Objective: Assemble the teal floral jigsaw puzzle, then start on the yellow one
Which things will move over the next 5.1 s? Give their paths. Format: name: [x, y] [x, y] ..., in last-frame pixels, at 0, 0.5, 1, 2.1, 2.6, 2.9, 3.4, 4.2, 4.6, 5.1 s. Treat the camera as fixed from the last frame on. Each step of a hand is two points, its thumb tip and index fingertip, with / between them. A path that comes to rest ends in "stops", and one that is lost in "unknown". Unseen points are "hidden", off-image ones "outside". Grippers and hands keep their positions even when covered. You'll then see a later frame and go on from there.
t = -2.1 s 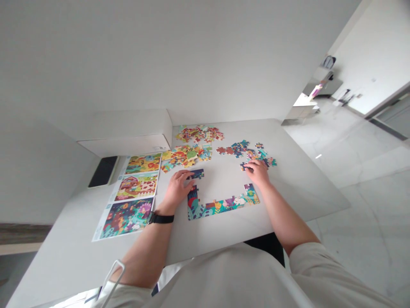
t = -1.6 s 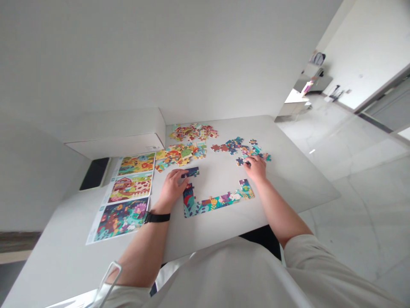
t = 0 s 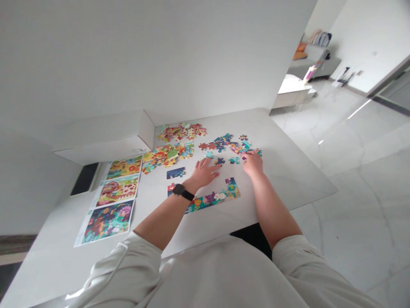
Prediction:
dark blue patterned edge puzzle piece: hidden hidden hidden hidden hidden hidden hidden [218, 140] [217, 136] [210, 138]
left hand: [218, 173]/[220, 166] [220, 166]/[222, 158] [221, 161]/[222, 154] [212, 154]/[214, 147] [218, 157]/[219, 157] [220, 155]/[223, 151] [226, 156]/[229, 153] [219, 145]/[213, 141] [215, 140]/[215, 136] [208, 138]/[209, 135]
right hand: [245, 160]/[240, 156] [241, 158]/[237, 155] [233, 159]/[230, 160] [232, 158]/[229, 153] [232, 159]/[233, 150] [229, 160]/[231, 150] [237, 158]/[236, 153] stops

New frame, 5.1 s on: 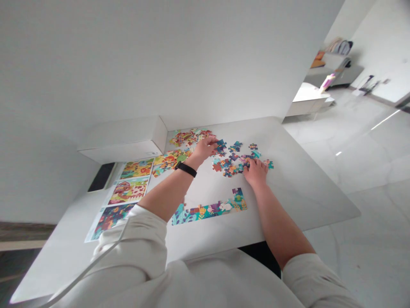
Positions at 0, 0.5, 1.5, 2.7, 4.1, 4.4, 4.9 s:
dark blue patterned edge puzzle piece: [220, 145] [202, 167] [208, 182] [219, 179] [213, 180] stops
blue and teal edge puzzle piece: [238, 145] [238, 145] [238, 145] [238, 143] [222, 179] [223, 179] [218, 179]
left hand: [218, 145]/[219, 142] [197, 166]/[199, 164] [201, 180]/[205, 179] [217, 198]/[221, 187] [210, 191]/[215, 185] [211, 192]/[215, 185] [215, 197]/[217, 185]
right hand: [247, 167]/[247, 160] [248, 163]/[247, 157] [230, 173]/[228, 171] [236, 145]/[239, 146] [222, 183]/[216, 179] [222, 183]/[215, 179] [220, 177]/[215, 173]

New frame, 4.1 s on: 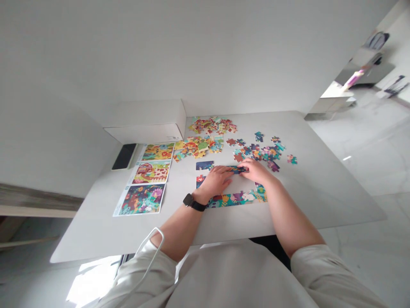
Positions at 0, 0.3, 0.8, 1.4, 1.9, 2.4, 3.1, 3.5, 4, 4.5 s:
dark blue patterned edge puzzle piece: [234, 169] [234, 170] [232, 169] [227, 167] [229, 163] [230, 155] [231, 161] stops
blue and teal edge puzzle piece: [242, 169] [242, 169] [238, 169] [236, 166] [238, 164] [238, 155] [239, 161] stops
left hand: [230, 180]/[236, 175] [232, 181]/[236, 175] [235, 186]/[238, 175] [233, 183]/[236, 173] [237, 180]/[238, 169] [239, 170]/[240, 161] [230, 172]/[233, 167] [223, 172]/[226, 173] [220, 171]/[225, 167] [220, 172]/[225, 166]
right hand: [241, 174]/[236, 169] [242, 174]/[235, 169] [240, 168]/[235, 163] [243, 164]/[242, 159] [246, 161]/[245, 158] [246, 160]/[245, 156] [241, 161]/[239, 163] [242, 157]/[243, 167] [268, 148]/[265, 144] [263, 145]/[261, 145]

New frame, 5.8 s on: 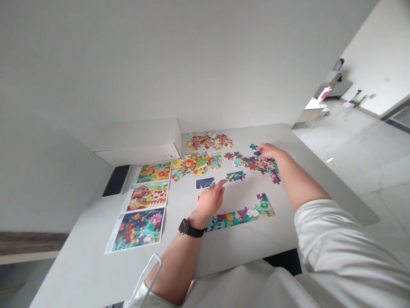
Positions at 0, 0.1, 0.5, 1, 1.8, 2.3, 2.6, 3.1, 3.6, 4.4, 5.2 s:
navy corner puzzle piece: [258, 153] [259, 153] [254, 163] [235, 180] [233, 181] [263, 159] [249, 170] stops
left hand: [222, 189]/[226, 181] [222, 189]/[225, 181] [228, 192]/[229, 184] [232, 186]/[229, 189] [230, 185]/[227, 189] [232, 191]/[232, 187] [232, 194]/[234, 190] [232, 194]/[233, 191] [231, 194]/[232, 191] [230, 194]/[232, 191] [231, 193]/[227, 202]
right hand: [260, 158]/[257, 153] [261, 156]/[260, 152] [255, 164]/[258, 160] [237, 180]/[240, 177] [236, 187]/[233, 181] [264, 165]/[259, 158] [254, 174]/[249, 172] [252, 175]/[245, 174] [250, 176]/[244, 176] [253, 172]/[248, 167] [267, 161]/[260, 177]

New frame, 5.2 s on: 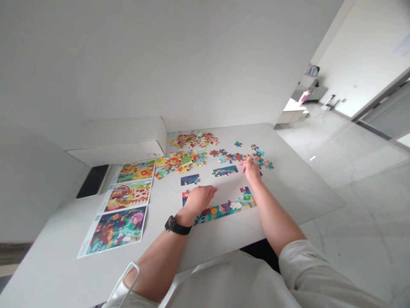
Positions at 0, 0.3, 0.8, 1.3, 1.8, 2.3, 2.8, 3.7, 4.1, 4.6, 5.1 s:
teal edge puzzle piece: [238, 144] [238, 144] [238, 144] [237, 144] [225, 154] [209, 174] [206, 174] [186, 167] [191, 168] [200, 173] [209, 180]
left hand: [215, 189]/[212, 198] [213, 189]/[215, 186] [216, 192]/[216, 185] [218, 196]/[219, 190] [214, 187]/[216, 184] [208, 178]/[204, 176] [208, 179]/[201, 178] [190, 170]/[183, 173] [194, 171]/[187, 172] [202, 176]/[197, 175] [205, 181]/[208, 175]
right hand: [249, 157]/[244, 173] [244, 160]/[241, 159] [247, 148]/[246, 145] [239, 146]/[241, 145] [229, 156]/[233, 156] [214, 174]/[217, 174] [219, 169]/[218, 168] [228, 163]/[227, 164] [225, 165]/[225, 166] [220, 168]/[220, 168] [212, 177]/[212, 175]

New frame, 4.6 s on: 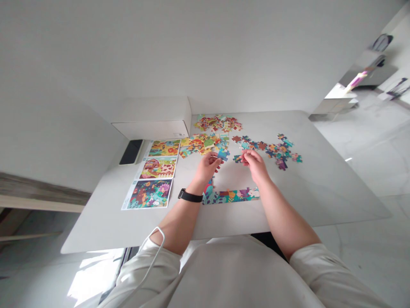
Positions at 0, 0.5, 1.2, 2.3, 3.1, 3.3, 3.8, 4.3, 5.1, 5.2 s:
teal edge puzzle piece: [223, 155] [231, 163] [234, 163] [228, 158] stops
left hand: [223, 159]/[218, 157] [226, 164]/[229, 159] [221, 160]/[223, 156] [216, 171]/[220, 164] [229, 176]/[231, 166] [230, 176]/[232, 165] [232, 175]/[232, 164] [233, 175]/[233, 164] [232, 173]/[233, 163] [231, 171]/[232, 161]
right hand: [243, 153]/[242, 153] [234, 161]/[233, 159] [236, 157]/[238, 162] [231, 153]/[231, 157] [240, 161]/[236, 159] [240, 162]/[235, 160] [239, 162]/[235, 160] [238, 162]/[234, 157] stops

